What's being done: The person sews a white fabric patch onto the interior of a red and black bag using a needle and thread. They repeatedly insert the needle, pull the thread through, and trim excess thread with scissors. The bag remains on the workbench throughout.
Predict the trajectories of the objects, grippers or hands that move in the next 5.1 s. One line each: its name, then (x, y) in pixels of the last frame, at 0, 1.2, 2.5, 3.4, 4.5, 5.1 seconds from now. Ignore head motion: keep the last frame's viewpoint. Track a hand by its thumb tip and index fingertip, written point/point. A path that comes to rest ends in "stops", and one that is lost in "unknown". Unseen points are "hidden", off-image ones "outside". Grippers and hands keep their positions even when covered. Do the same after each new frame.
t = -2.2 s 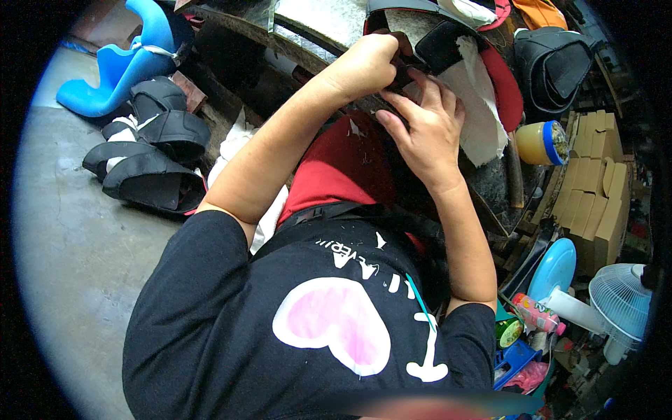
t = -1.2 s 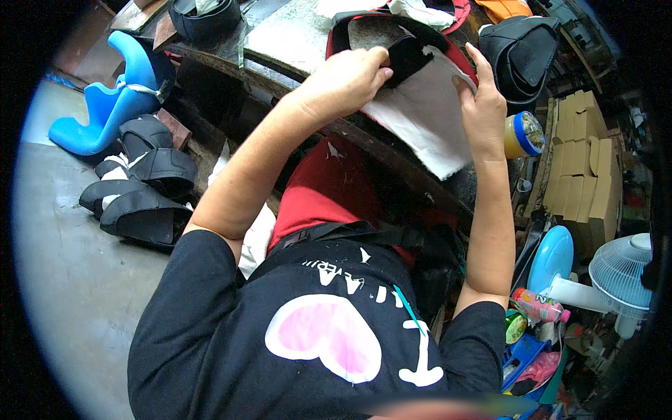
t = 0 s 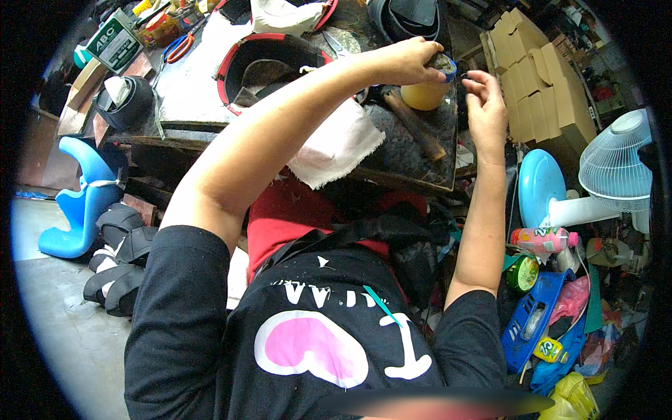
red and black fabric piece with white lining: (294, 89) (294, 89) (276, 130) (286, 126) (275, 117) (283, 116)
left hand: (447, 82)/(441, 49) (450, 96)/(456, 57) (299, 101)/(306, 88) (315, 87)/(311, 79) (305, 92)/(302, 88) (312, 93)/(309, 87)
right hand: (462, 95)/(465, 70) (477, 116)/(459, 97) (318, 93)/(326, 49) (326, 95)/(343, 46) (306, 92)/(337, 27) (334, 100)/(353, 47)

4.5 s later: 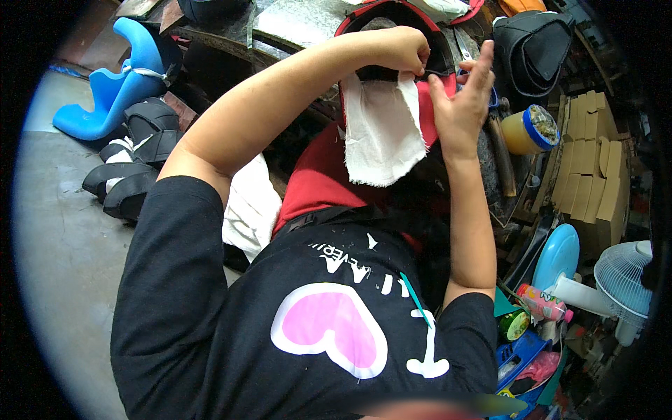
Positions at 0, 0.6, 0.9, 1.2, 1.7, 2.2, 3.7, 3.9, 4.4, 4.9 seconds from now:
red and black fabric piece with white lining: (394, 84) (399, 87) (402, 95) (401, 94) (400, 93) (403, 96) (403, 99) (402, 95) (399, 90) (398, 89)
left hand: (418, 74)/(414, 68) (424, 78)/(420, 71) (426, 94)/(424, 73) (425, 97)/(423, 76) (432, 91)/(428, 78) (439, 82)/(435, 73) (437, 98)/(437, 83) (436, 93)/(436, 80) (433, 81)/(441, 71) (441, 72)/(441, 66)
right hand: (427, 76)/(492, 41) (447, 98)/(487, 62) (437, 83)/(478, 47) (449, 88)/(481, 58) (445, 104)/(476, 73) (457, 95)/(483, 61) (452, 110)/(484, 73) (443, 113)/(469, 79) (421, 112)/(441, 95) (416, 110)/(430, 92)

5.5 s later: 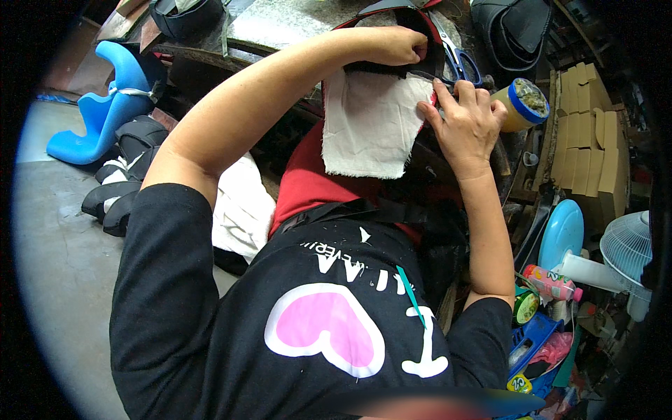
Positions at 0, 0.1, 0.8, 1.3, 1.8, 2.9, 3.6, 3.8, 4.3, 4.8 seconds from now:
left hand: (418, 61)/(420, 55) (418, 60)/(420, 54) (410, 86)/(419, 57) (424, 72)/(424, 62) (428, 68)/(424, 59) (422, 65)/(422, 59) (418, 84)/(418, 64) stops
right hand: (421, 102)/(435, 81) (414, 101)/(429, 79) (439, 101)/(451, 89) (428, 83)/(461, 48) (439, 84)/(464, 51) (443, 94)/(458, 66) (444, 89)/(459, 63) (443, 84)/(457, 58) (450, 81)/(455, 63) (446, 85)/(441, 80)

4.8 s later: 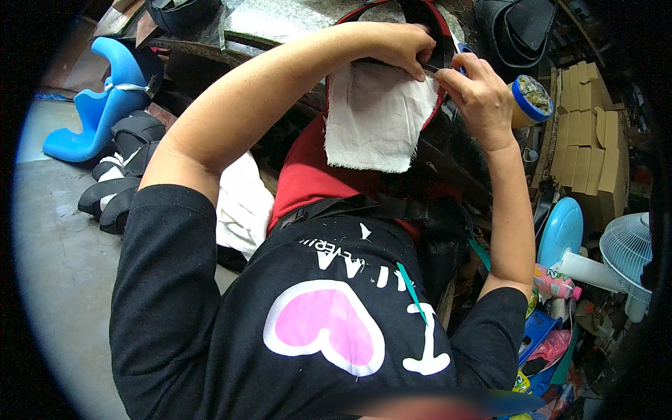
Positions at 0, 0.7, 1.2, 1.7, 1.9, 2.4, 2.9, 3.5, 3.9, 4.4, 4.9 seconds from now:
red and black fabric piece with white lining: (384, 76) (388, 78) (387, 77) (388, 73) (385, 71) (395, 76) outside outside stops
red and black fabric piece with white lining: (184, 13) (184, 13) (184, 13) (184, 13) (184, 13) (184, 13) (184, 13) (184, 13) (181, 4) outside outside
left hand: (420, 80)/(420, 59) (422, 81)/(422, 60) (419, 78)/(421, 60) (420, 68)/(418, 58) (422, 57)/(419, 51) (390, 32)/outside outside outside outside outside unknown
right hand: (449, 80)/(444, 75) (462, 82)/(459, 73) (421, 106)/(441, 77) (418, 96)/(427, 80) (413, 102)/(422, 85) (414, 103)/(426, 79) (454, 109)/(489, 83) (447, 100)/(467, 74) (446, 100)/(466, 74) (444, 100)/(466, 73) (462, 100)/(497, 76)

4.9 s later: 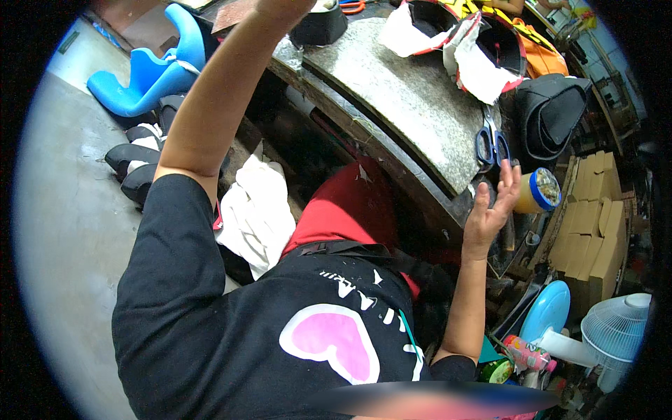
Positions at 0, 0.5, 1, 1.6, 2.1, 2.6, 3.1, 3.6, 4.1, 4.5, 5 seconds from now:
red and black fabric piece with white lining: (375, 44) (468, 129) (439, 131) (440, 132) (426, 135) (425, 139) (429, 146) stops
left hand: outside (465, 14)/(470, 27) (437, 119)/(435, 103) (396, 219)/(423, 229) (431, 139)/(446, 127) (426, 152)/(446, 115) (419, 168)/(451, 137) (417, 180)/(452, 136) (417, 182)/(460, 164) (445, 171)/(465, 159) (453, 156)/(456, 141)
right hand: (487, 183)/(520, 166) (487, 162)/(532, 130) (467, 145)/(502, 120) (463, 145)/(500, 120) (463, 144)/(502, 118) (441, 173)/(436, 153) (476, 199)/(475, 174) (469, 155)/(468, 156) (477, 153)/(475, 168) (500, 161)/(507, 147) (493, 137)/(504, 139)

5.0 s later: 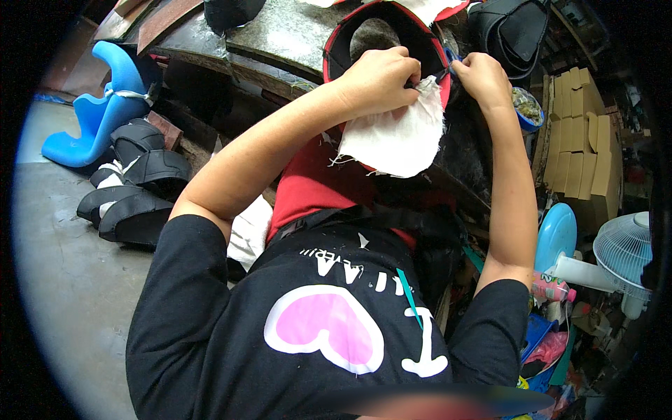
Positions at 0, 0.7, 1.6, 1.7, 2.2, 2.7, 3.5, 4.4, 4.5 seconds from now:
red and black fabric piece with white lining: (386, 92) (392, 92) (396, 91) (396, 91) (397, 90) (397, 88) (405, 76) stops
blue-handled scissors: (454, 61) (463, 127) (467, 118) (460, 116) (468, 118) (479, 81) hidden (473, 92) (473, 92)
left hand: (411, 94)/(411, 77) (417, 68)/(416, 63) (417, 45)/(412, 40) (418, 47)/(413, 42) (419, 43)/(414, 40) (401, 82)/(416, 67) (372, 76)/(377, 68) (370, 72)/(371, 68) (362, 73)/(360, 74)
right hand: (453, 66)/(467, 66) (476, 167)/(499, 147) (484, 155)/(507, 136) (481, 152)/(501, 132) (494, 151)/(506, 129) (481, 93)/(502, 97) (448, 45)/(456, 14) (428, 83)/(415, 65) (428, 84)/(415, 66)

